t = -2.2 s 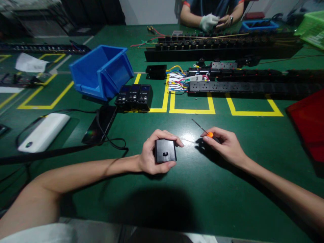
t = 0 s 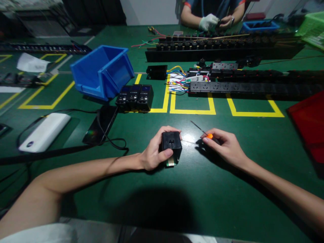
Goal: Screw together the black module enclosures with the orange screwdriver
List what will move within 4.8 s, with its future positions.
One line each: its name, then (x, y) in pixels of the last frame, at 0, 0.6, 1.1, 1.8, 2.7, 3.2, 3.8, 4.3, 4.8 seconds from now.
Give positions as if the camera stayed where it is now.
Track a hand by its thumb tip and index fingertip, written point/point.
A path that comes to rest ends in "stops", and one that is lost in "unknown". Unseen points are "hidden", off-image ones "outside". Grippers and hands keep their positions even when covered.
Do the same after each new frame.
black module enclosure: (172, 145) (174, 137) (173, 132) (169, 126) (168, 129) (168, 131) (172, 134) (172, 134) (169, 132)
orange and black screwdriver: (210, 136) (210, 136) (208, 139) (207, 140) (205, 140) (205, 141) (205, 143) (205, 142) (206, 132)
left hand: (172, 155)/(178, 133) (180, 150)/(177, 126) (178, 142)/(175, 114) (175, 130)/(175, 128) (174, 127)/(174, 123) (176, 129)/(172, 122) (178, 141)/(176, 123) (179, 142)/(176, 124) (177, 133)/(176, 127)
right hand: (202, 139)/(203, 141) (202, 139)/(202, 142) (203, 142)/(201, 144) (205, 147)/(203, 140) (205, 144)/(200, 137) (204, 146)/(200, 140) (203, 147)/(200, 143) (204, 147)/(199, 143) (218, 132)/(215, 127)

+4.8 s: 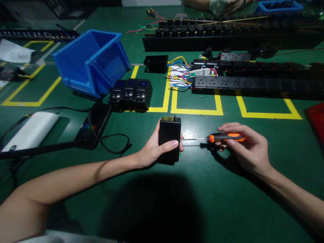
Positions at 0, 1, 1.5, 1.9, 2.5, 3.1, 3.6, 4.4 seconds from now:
left hand: (180, 141)/(178, 132) (179, 140)/(176, 130) (179, 139)/(176, 131) (179, 139)/(176, 131) (178, 138)/(176, 130) (177, 135)/(175, 129) (178, 137)/(176, 130) (177, 134)/(175, 129)
right hand: (228, 140)/(224, 133) (219, 139)/(219, 132) (219, 139)/(217, 135) (218, 138)/(216, 136) (219, 141)/(218, 134) (220, 139)/(218, 134) (220, 139)/(217, 135) (222, 139)/(219, 133)

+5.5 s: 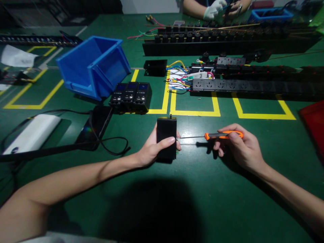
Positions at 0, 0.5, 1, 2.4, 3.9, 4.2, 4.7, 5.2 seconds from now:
right hand: (229, 133)/(222, 133) (228, 136)/(223, 128) (228, 134)/(221, 131) (228, 134)/(219, 136) (227, 133)/(220, 137) (227, 133)/(222, 145) (232, 135)/(226, 133) (228, 131)/(218, 137)

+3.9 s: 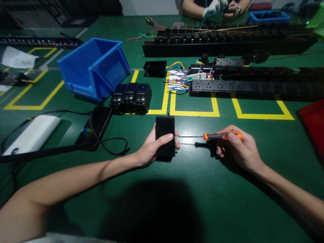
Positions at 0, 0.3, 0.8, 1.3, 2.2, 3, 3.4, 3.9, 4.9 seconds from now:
left hand: (175, 134)/(173, 130) (175, 134)/(173, 129) (175, 134)/(173, 129) (175, 134)/(173, 129) (176, 134)/(174, 130) (179, 143)/(176, 133) (177, 140)/(173, 129) (178, 143)/(177, 133) (178, 149)/(176, 136)
right hand: (226, 133)/(220, 137) (226, 133)/(221, 145) (231, 135)/(225, 133) (227, 131)/(217, 137) (228, 133)/(220, 133) (224, 138)/(220, 134) (225, 138)/(224, 134) (224, 143)/(223, 137) (223, 138)/(219, 140)

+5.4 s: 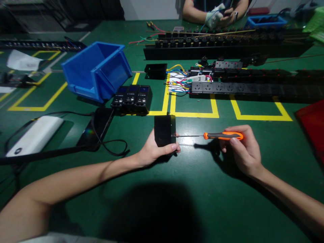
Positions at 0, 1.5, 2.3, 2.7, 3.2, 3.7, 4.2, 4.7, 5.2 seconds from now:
right hand: (229, 139)/(227, 133) (224, 141)/(225, 134) (224, 139)/(223, 129) (226, 138)/(224, 134) (225, 141)/(225, 132) (224, 136)/(218, 138) (226, 140)/(225, 136) (229, 142)/(226, 135) (231, 138)/(220, 139)

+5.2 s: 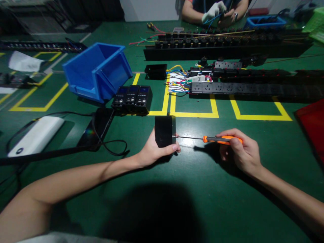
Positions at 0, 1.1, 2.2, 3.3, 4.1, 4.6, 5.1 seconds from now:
right hand: (230, 138)/(220, 139) (224, 140)/(221, 137) (222, 140)/(220, 138) (218, 144)/(221, 137) (216, 150)/(214, 144) (215, 151)/(213, 142) (215, 152)/(216, 143)

